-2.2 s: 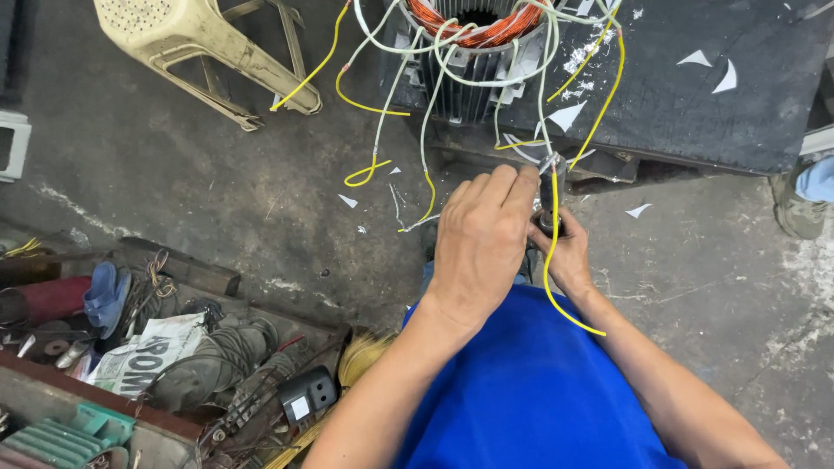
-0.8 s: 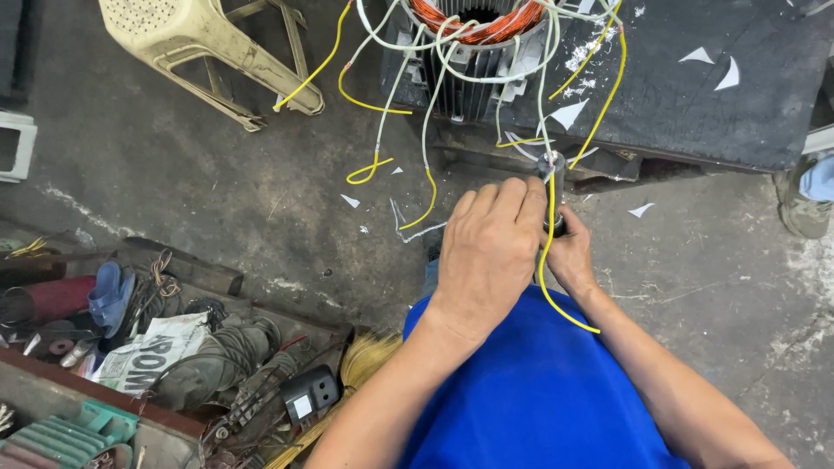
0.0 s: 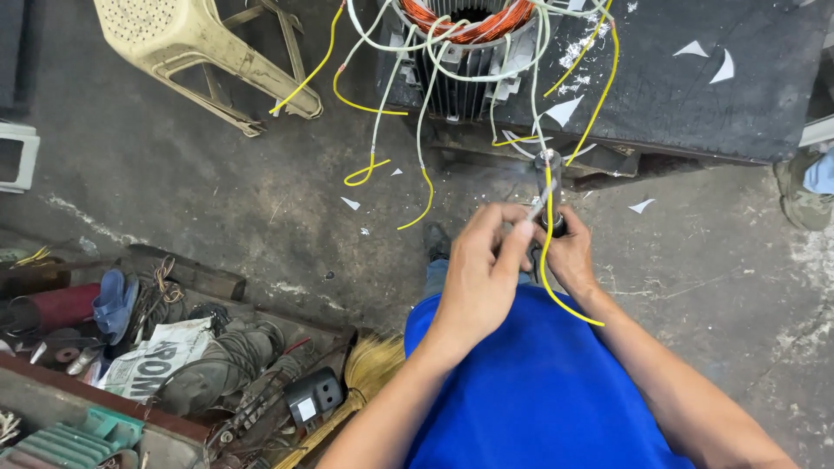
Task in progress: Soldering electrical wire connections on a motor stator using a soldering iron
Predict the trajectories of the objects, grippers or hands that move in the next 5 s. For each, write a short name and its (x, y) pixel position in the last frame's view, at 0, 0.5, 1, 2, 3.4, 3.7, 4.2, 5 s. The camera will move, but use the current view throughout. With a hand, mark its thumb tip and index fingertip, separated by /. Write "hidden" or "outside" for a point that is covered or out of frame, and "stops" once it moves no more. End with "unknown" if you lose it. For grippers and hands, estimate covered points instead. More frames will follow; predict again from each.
silver solder wire: (534, 211) (565, 249) (572, 248) (564, 249) (524, 217) (511, 179) (522, 183) (528, 178)
left hand: (525, 226)/(530, 225) (557, 260)/(564, 262) (562, 258)/(569, 261) (555, 259)/(561, 258) (516, 226)/(526, 227) (500, 187)/(504, 184) (513, 190)/(514, 186) (519, 189)/(521, 181)

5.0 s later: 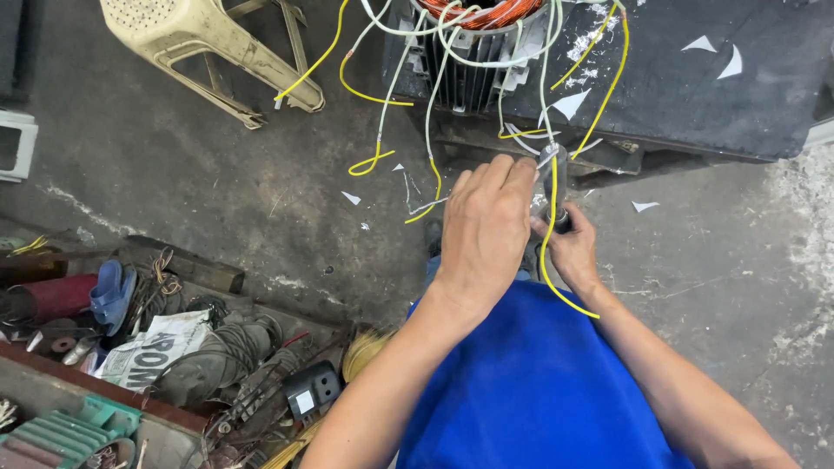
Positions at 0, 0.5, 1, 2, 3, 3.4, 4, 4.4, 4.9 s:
soldering iron: (558, 194) (555, 193) (555, 194) (552, 196) (552, 195) (552, 196) (553, 199) (585, 186) (617, 186)
silver solder wire: (540, 165) (433, 191) (432, 197) (436, 184) (438, 181) (436, 179) (552, 253) (522, 247) (493, 244)
yellow lead wire with white sleeve: (550, 231) (550, 231) (550, 231) (550, 231) (550, 231) (550, 231) (538, 231) (507, 229) (552, 157)
left hand: (531, 176)/(532, 169) (532, 190)/(529, 166) (524, 184)/(527, 167) (528, 175)/(530, 158) (527, 174)/(531, 152) (524, 171)/(526, 157) (550, 263)/(549, 260) (514, 255)/(514, 259) (491, 250)/(487, 254)
right hand: (525, 218)/(544, 214) (527, 218)/(543, 212) (523, 218)/(538, 213) (525, 221)/(541, 215) (526, 223)/(541, 216) (526, 222)/(541, 217) (523, 222)/(540, 219) (547, 219)/(562, 217) (572, 220)/(589, 218)

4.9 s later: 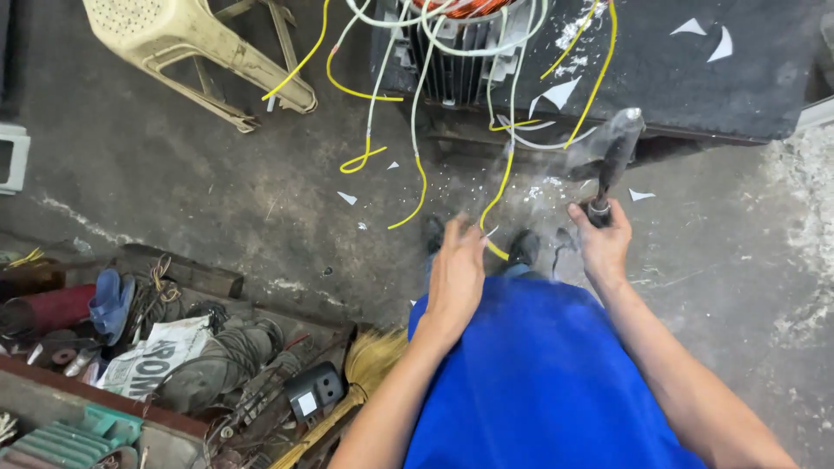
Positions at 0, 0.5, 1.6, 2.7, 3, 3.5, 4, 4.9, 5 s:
soldering iron: (611, 172) (672, 175) (674, 153) (586, 109) (581, 113) (584, 114) (589, 109) (595, 107) (597, 107)
silver solder wire: (487, 234) (644, 99) (567, 142) (652, 179) (643, 182) (548, 85) (581, 47) (592, 40) (594, 41)
long yellow lead wire with white sleeve: (603, 73) (651, 69) (562, 97) (622, 142) (616, 145) (607, 135) stops
left hand: (485, 240)/(481, 245) (636, 112)/(634, 120) (560, 147)/(567, 157) (642, 182)/(639, 180) (632, 188)/(630, 185) (540, 93)/(543, 94) (571, 55)/(561, 72) (562, 77)/(568, 78) (569, 74)/(572, 73)
right hand: (568, 208)/(585, 206) (616, 203)/(633, 206) (617, 189)/(637, 189) (574, 166)/(569, 145) (562, 174)/(573, 149) (541, 154)/(558, 145) (556, 156)/(577, 165) (557, 152)/(573, 157) (554, 152)/(571, 154)

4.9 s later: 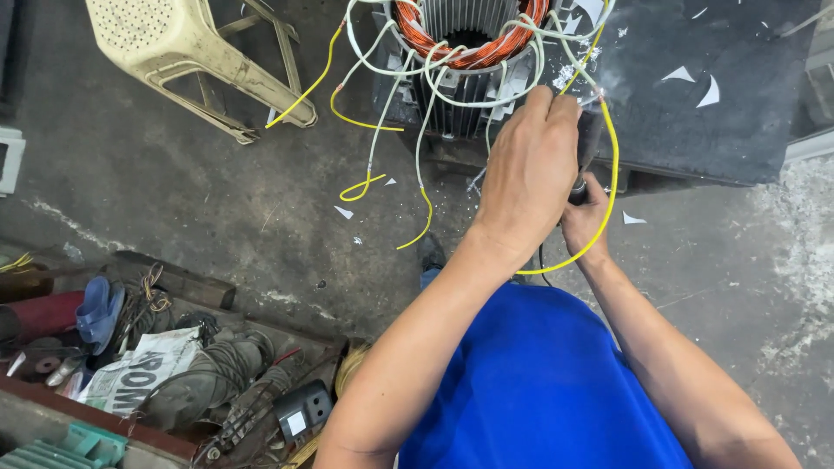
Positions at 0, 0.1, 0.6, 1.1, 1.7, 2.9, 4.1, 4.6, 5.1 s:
soldering iron: (588, 150) (589, 149) (586, 152) (585, 156) (581, 184) (585, 169) (585, 169) (585, 167) (587, 162)
silver solder wire: (585, 102) (587, 103) (476, 166) (458, 145) (459, 142) (465, 151) (464, 143) (465, 149) (467, 150)
left hand: (557, 133)/(563, 134) (563, 131)/(566, 130) (560, 132)/(566, 126) (561, 112)/(563, 114) (561, 132)/(567, 126) (561, 132)/(568, 127) (555, 140)/(568, 126) (560, 130)/(566, 126) (560, 131)/(569, 125)

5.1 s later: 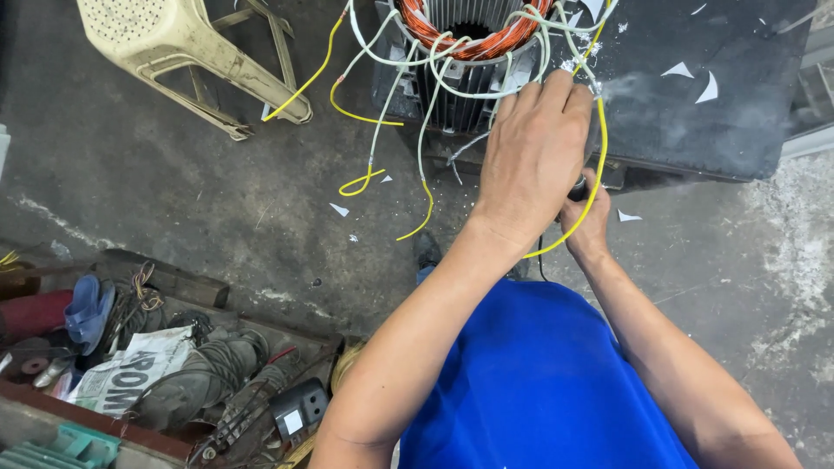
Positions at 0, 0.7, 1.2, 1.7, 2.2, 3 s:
soldering iron: (588, 156) (586, 149) (582, 148) (639, 160) (667, 194) (597, 245)
silver solder wire: (472, 142) (462, 148) (622, 233) (498, 255) (548, 246) (397, 216)
long yellow lead wire with white sleeve: (596, 190) (596, 190) (611, 199) (575, 207) (570, 190) (570, 190)
looped yellow lead wire with white sleeve: (365, 177) (365, 177) (365, 177) (365, 177) (365, 177) (382, 192)
left hand: (566, 123)/(575, 116) (556, 119)/(560, 117) (617, 242)/(616, 236) (586, 226)/(588, 227) (534, 255)/(533, 250) (391, 222)/(390, 222)
right hand: (556, 193)/(564, 189) (552, 188)/(567, 188) (539, 187)/(564, 175) (588, 203)/(603, 201) (602, 225)/(618, 229) (536, 270)/(552, 271)

